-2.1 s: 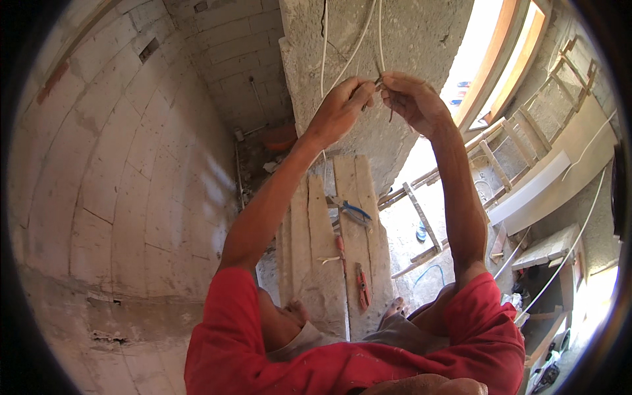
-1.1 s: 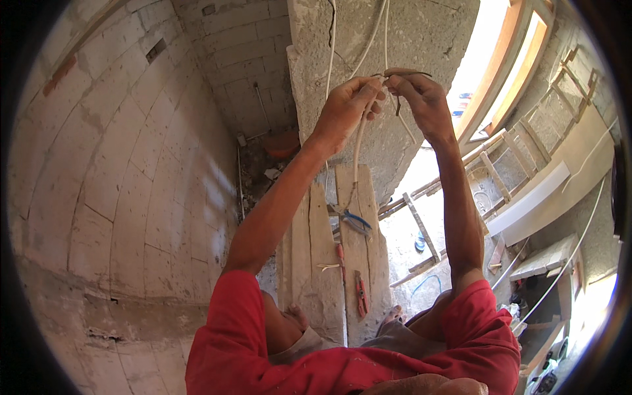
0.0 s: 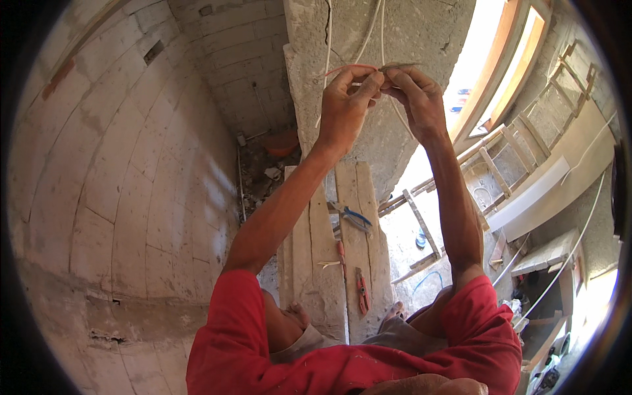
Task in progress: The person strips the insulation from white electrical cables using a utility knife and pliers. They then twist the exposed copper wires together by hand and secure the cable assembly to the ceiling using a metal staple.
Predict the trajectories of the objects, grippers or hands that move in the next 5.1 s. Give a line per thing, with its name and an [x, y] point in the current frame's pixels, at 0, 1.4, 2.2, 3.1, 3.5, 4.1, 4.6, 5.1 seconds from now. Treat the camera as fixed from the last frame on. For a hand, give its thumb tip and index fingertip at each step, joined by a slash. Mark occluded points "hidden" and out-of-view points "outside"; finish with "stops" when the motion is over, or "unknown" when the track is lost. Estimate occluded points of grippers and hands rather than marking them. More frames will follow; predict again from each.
short white cable with red and black wires: [375, 79] [374, 128] [369, 138] [358, 138] [368, 134] [362, 140] [356, 132] [363, 128]
left hand: [380, 77]/[380, 74] [365, 84]/[361, 88] [365, 92]/[360, 96] [346, 84]/[348, 93] [355, 81]/[357, 90] [357, 96]/[352, 102] [343, 84]/[345, 94] [355, 88]/[354, 94]
right hand: [396, 73]/[384, 71] [369, 97]/[366, 95] [366, 99]/[374, 96] [367, 95]/[372, 90] [356, 103]/[363, 99] [356, 113]/[361, 107] stops

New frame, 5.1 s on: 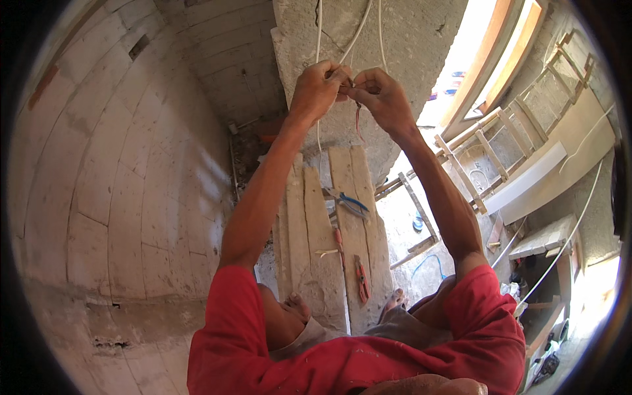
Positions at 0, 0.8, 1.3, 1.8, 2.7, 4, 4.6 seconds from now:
short white cable with red and black wires: [357, 111] [345, 120] [344, 129] [362, 131] [349, 131] [345, 118] [348, 113]
left hand: [348, 69]/[346, 76] [327, 56]/[327, 64] [349, 69]/[355, 67] [343, 64]/[355, 65] [353, 66]/[360, 65] [349, 58]/[356, 58] [354, 61]/[365, 70]
right hand: [352, 91]/[355, 85] [363, 80]/[355, 81] [366, 77]/[355, 84] [372, 70]/[359, 80] [367, 71]/[352, 72] [366, 67]/[358, 60] [369, 56]/[360, 57]

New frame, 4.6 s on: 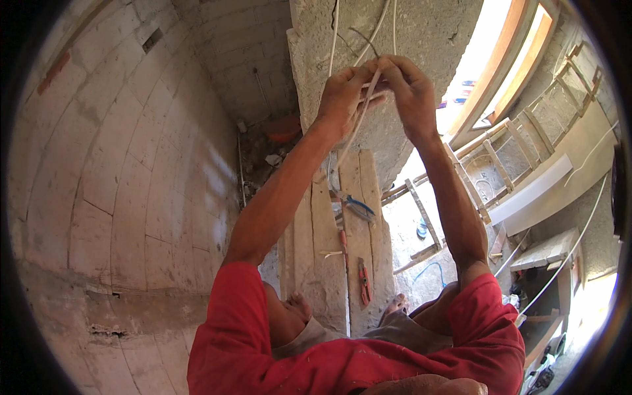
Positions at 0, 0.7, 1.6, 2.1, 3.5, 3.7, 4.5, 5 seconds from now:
short white cable with red and black wires: [361, 117] [368, 150] [396, 68] [402, 71] [293, 175] [327, 204] [315, 265] [321, 263]
blue-handled pliers: [354, 204] [354, 204] [354, 204] [354, 204] [354, 204] [354, 204] [347, 197] [359, 220]
left hand: [370, 65]/[380, 75] [390, 70]/[392, 74] [398, 78]/[395, 79] [404, 82]/[401, 82] [382, 149]/[375, 145] [374, 156]/[377, 162] [329, 227]/[335, 234] [331, 225]/[339, 229]
right hand: [386, 62]/[376, 63] [415, 55]/[399, 49] [415, 57]/[403, 47] [414, 60]/[401, 54] [380, 134]/[374, 128] [391, 137]/[383, 140] [351, 213]/[356, 195] [365, 241]/[363, 238]

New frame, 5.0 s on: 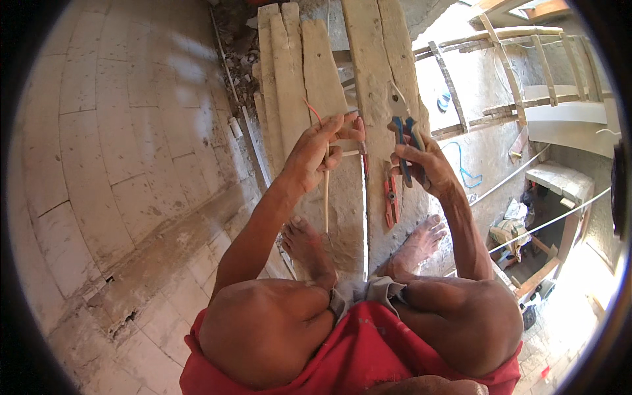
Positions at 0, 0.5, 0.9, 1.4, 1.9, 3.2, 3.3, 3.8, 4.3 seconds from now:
short white cable with red and black wires: [327, 183] [316, 190] [324, 186] [331, 188] [340, 193] [365, 169] [365, 168] [361, 176] [366, 130]
blue-handled pliers: [406, 132] [390, 147] [404, 155] [393, 167] [383, 158] [385, 158] [386, 157] [432, 131] [416, 246]
left hand: [339, 117]/[353, 119] [328, 120]/[341, 123] [338, 118]/[352, 122] [352, 122]/[362, 130] [370, 134]/[374, 142] [385, 177]/[366, 159] [385, 175]/[365, 157] [389, 172]/[367, 168] [369, 129]/[375, 137]
right hand: [399, 145]/[393, 134] [412, 144]/[387, 151] [422, 165]/[393, 153] [388, 178]/[383, 171] [381, 179]/[380, 156] [399, 183]/[391, 147] [399, 184]/[391, 148] [428, 151]/[432, 133] [426, 269]/[404, 257]

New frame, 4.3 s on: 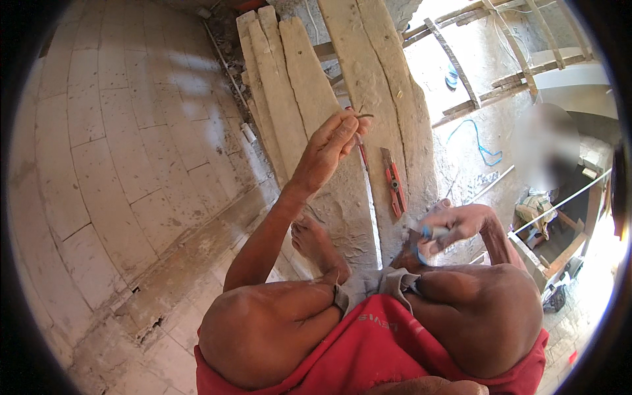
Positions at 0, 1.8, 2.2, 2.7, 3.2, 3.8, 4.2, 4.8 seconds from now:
short white cable with red and black wires: [354, 120] [358, 147] [328, 207] [315, 122] [321, 157] [316, 159] [351, 127] [342, 136]
blue-handled pliers: [429, 233] [390, 151] [435, 128] [410, 142] [424, 141] [441, 143] [420, 146] [384, 160]
left hand: [350, 120]/[361, 127] [388, 166]/[360, 156] [406, 167]/[378, 176] [209, 95]/[242, 92] [264, 188]/[269, 192] [368, 151]/[367, 142] [360, 139]/[351, 131] [358, 135]/[368, 128]
right hand: [434, 258]/[411, 247] [389, 176]/[382, 146] [424, 136]/[429, 129] [406, 158]/[404, 143] [414, 152]/[421, 134] [434, 154]/[437, 140] [417, 162]/[418, 141] [381, 179]/[382, 155]

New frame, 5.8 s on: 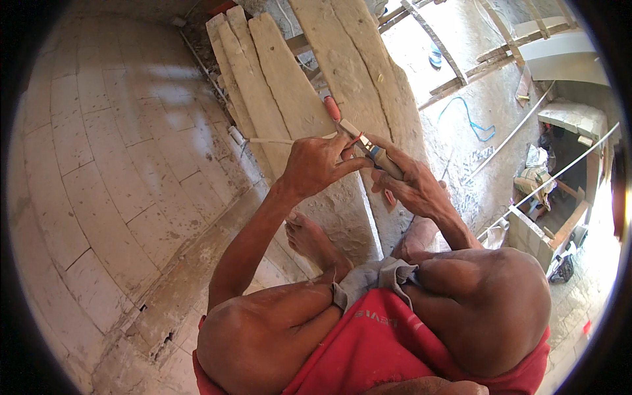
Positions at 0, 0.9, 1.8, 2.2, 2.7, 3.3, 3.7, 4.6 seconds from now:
short white cable with red and black wires: [284, 141] [300, 220] [366, 165] [366, 161] [272, 178] [287, 152] [295, 161] [247, 102]
blue-handled pliers: [373, 151] [441, 151] [388, 164] [384, 160] [383, 181] [384, 177] [389, 164] [334, 47]
left hand: [367, 166]/[346, 146] [328, 157]/[329, 143] [363, 151]/[368, 154] [365, 152]/[372, 156] [368, 208]/[359, 201] [376, 190]/[353, 177] [380, 177]/[358, 173] [97, 25]/[155, 4]
right hand: [382, 179]/[370, 140] [436, 170]/[439, 153] [392, 188]/[390, 154] [390, 185]/[388, 151] [391, 196]/[385, 166] [391, 201]/[382, 175] [392, 182]/[389, 165] [205, 127]/[201, 90]

